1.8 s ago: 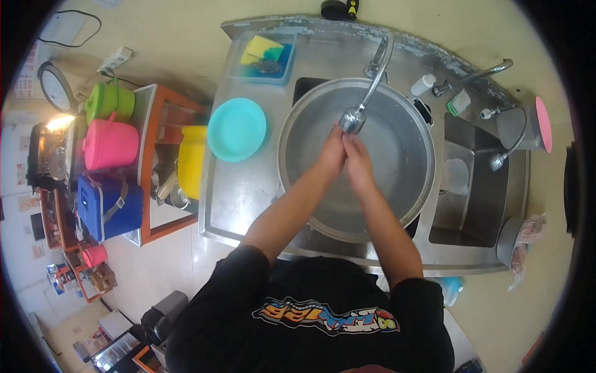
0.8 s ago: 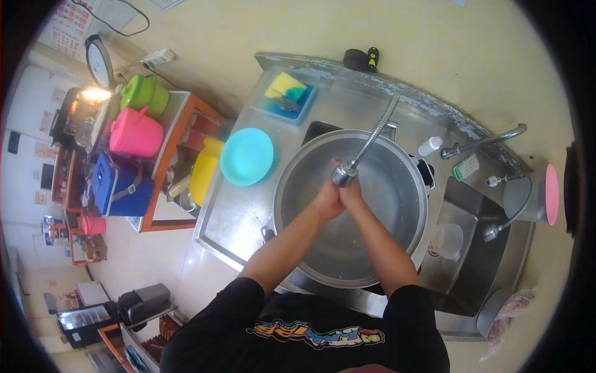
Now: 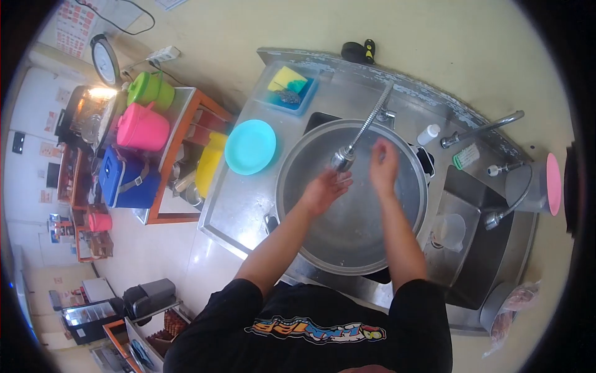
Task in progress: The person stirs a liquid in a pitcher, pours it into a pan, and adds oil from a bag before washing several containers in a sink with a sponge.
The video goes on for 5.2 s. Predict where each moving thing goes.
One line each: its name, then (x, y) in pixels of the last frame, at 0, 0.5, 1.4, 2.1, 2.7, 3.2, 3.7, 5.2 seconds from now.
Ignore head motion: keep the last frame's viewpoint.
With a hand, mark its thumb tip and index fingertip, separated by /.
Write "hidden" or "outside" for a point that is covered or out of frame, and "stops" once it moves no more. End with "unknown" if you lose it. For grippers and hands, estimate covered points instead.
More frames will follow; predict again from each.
left hand: (331, 168)/(344, 170) (334, 166)/(345, 166) (325, 146)/(331, 147) (315, 166)/(333, 169) (329, 164)/(348, 165) (347, 164)/(360, 167) (342, 156)/(352, 157) (330, 250)/(330, 224)
right hand: (376, 148)/(379, 141) (392, 126)/(395, 129) (345, 160)/(341, 159) (349, 152)/(349, 149) (365, 166)/(351, 161) (342, 171)/(347, 164) (345, 198)/(343, 190) (315, 265)/(309, 233)

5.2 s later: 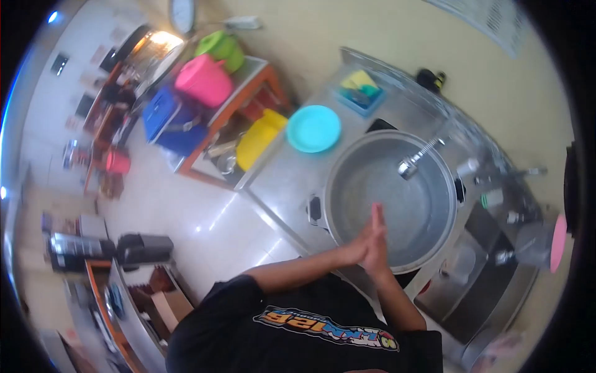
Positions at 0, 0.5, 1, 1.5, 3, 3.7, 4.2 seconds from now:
round rice cooker lid: (183, 14) (183, 14) (183, 14) (183, 14) (168, 61) stops
left hand: (377, 232)/(378, 211) (276, 262)/(288, 265) (179, 252)/(187, 255) (181, 263)/(186, 270) (187, 240)/(193, 249) (196, 262)/(204, 271) (175, 277)/(178, 283)
right hand: (373, 234)/(369, 209) (363, 203)/(362, 198) (219, 148)/(222, 154) (186, 36)/(192, 40) (149, 46)/(147, 41) (111, 68)/(112, 66) (141, 203)/(144, 199)

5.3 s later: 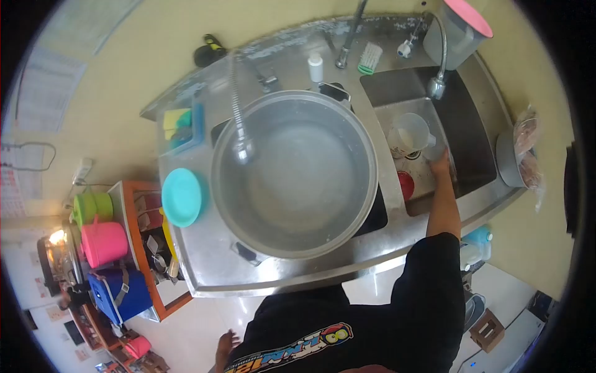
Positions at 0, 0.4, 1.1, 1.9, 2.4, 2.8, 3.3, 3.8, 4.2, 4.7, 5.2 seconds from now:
clear plastic pitcher: (410, 134) (403, 128) (456, 153) (176, 241) (160, 269) (158, 271) (170, 286) (213, 321) (245, 312) (381, 269) (405, 271)
yellow-green sponge with steel scourer: (183, 123) (183, 123) (183, 123) (183, 123) (176, 119) (177, 94) (189, 248) (245, 299) (299, 259) (407, 243) (417, 248)
left hand: (233, 328)/(239, 333) (234, 334)/(237, 340) (250, 324)/(251, 332) (190, 302)/(184, 272) (159, 309)/(173, 298) (153, 310)/(168, 293) (156, 299)/(170, 300) (187, 316)/(196, 310) (285, 350)/(258, 342) (406, 301)/(370, 305) (433, 291)/(397, 292)
right hand: (428, 157)/(444, 145) (411, 138)/(415, 134) (411, 145)/(415, 136) (206, 297)/(202, 266) (164, 140)/(156, 123) (161, 115)/(158, 98) (156, 294)/(142, 281) (204, 347)/(205, 327) (246, 298)/(233, 293) (400, 282)/(382, 256) (423, 263)/(402, 260)

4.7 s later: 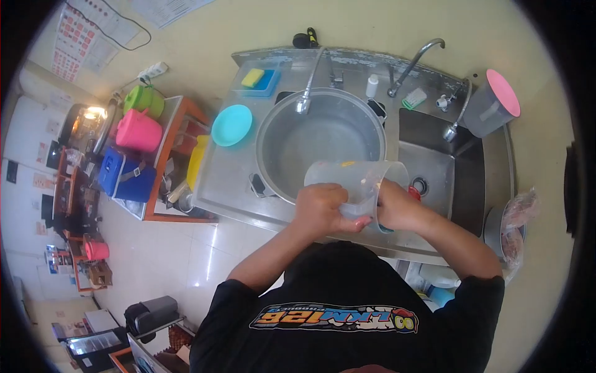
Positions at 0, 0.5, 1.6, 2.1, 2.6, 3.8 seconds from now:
clear plastic pitcher: (354, 186) (370, 204) (357, 242) (341, 237) (332, 218) (389, 174)
yellow-green sponge with steel scourer: (380, 216) (386, 228) (394, 232) (385, 224) (399, 197) (442, 150)
left hand: (362, 218)/(338, 206) (385, 227)/(359, 214) (377, 233)/(351, 222) (358, 198)/(336, 208) (349, 180)/(321, 194) (403, 200)/(378, 183)
right hand: (363, 202)/(358, 186) (383, 201)/(370, 201) (371, 229)/(361, 225) (381, 238)/(364, 231) (396, 207)/(381, 209) (459, 173)/(455, 154)

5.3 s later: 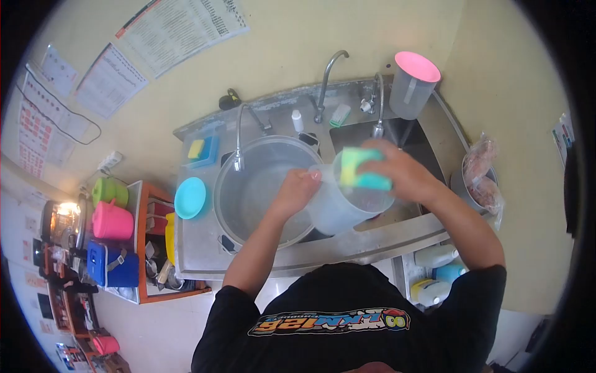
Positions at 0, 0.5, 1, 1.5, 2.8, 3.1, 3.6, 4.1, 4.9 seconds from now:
clear plastic pitcher: (346, 194) (385, 176) (413, 176) (425, 182) (426, 173) (439, 172) (428, 162) (437, 169) (451, 157)
yellow-green sponge with steel scourer: (364, 169) (397, 165) (423, 195) (427, 171) (445, 191) (413, 171) (438, 164) (435, 157) (430, 157)
left hand: (321, 175)/(321, 188) (381, 179)/(365, 182) (416, 190)/(392, 183) (424, 197)/(400, 194) (428, 187)/(410, 185) (458, 209)/(443, 199) (444, 196)/(426, 188) (423, 172)/(412, 180) (470, 201)/(456, 193)
right hand: (382, 173)/(369, 166) (400, 180)/(389, 176) (415, 184)/(404, 192) (441, 182)/(437, 178) (449, 188)/(435, 182) (425, 163)/(412, 165) (443, 155)/(427, 153) (450, 162)/(448, 159) (438, 142)/(421, 144)

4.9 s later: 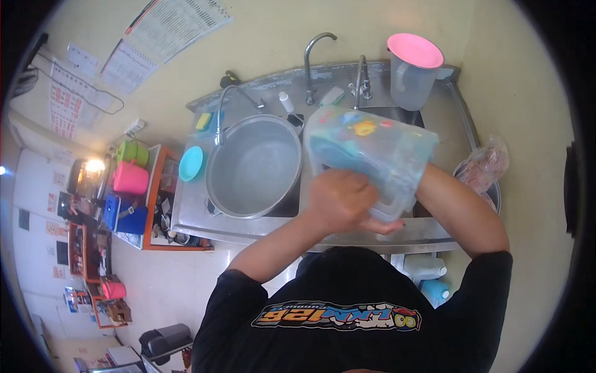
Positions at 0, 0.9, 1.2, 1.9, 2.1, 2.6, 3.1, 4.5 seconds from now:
clear plastic pitcher: (370, 156) (340, 168) (350, 178) (366, 177) (355, 174) (346, 177) (343, 178) (319, 213)
yellow-green sponge with steel scourer: (335, 152) (364, 142) (349, 176) (330, 164) (331, 166) (349, 159) (359, 160) (348, 209)
left hand: (393, 218)/(363, 202) (319, 154)/(315, 168) (324, 170)/(320, 180) (370, 225)/(344, 208) (378, 226)/(348, 209) (326, 184)/(324, 191) (329, 189)/(322, 197) (319, 202)/(300, 204)
right hand: (345, 134)/(328, 136) (375, 173)/(377, 168) (355, 192)/(353, 185) (335, 164)/(328, 161) (342, 174)/(333, 173) (364, 171)/(359, 164) (359, 159)/(361, 147) (335, 206)/(332, 198)

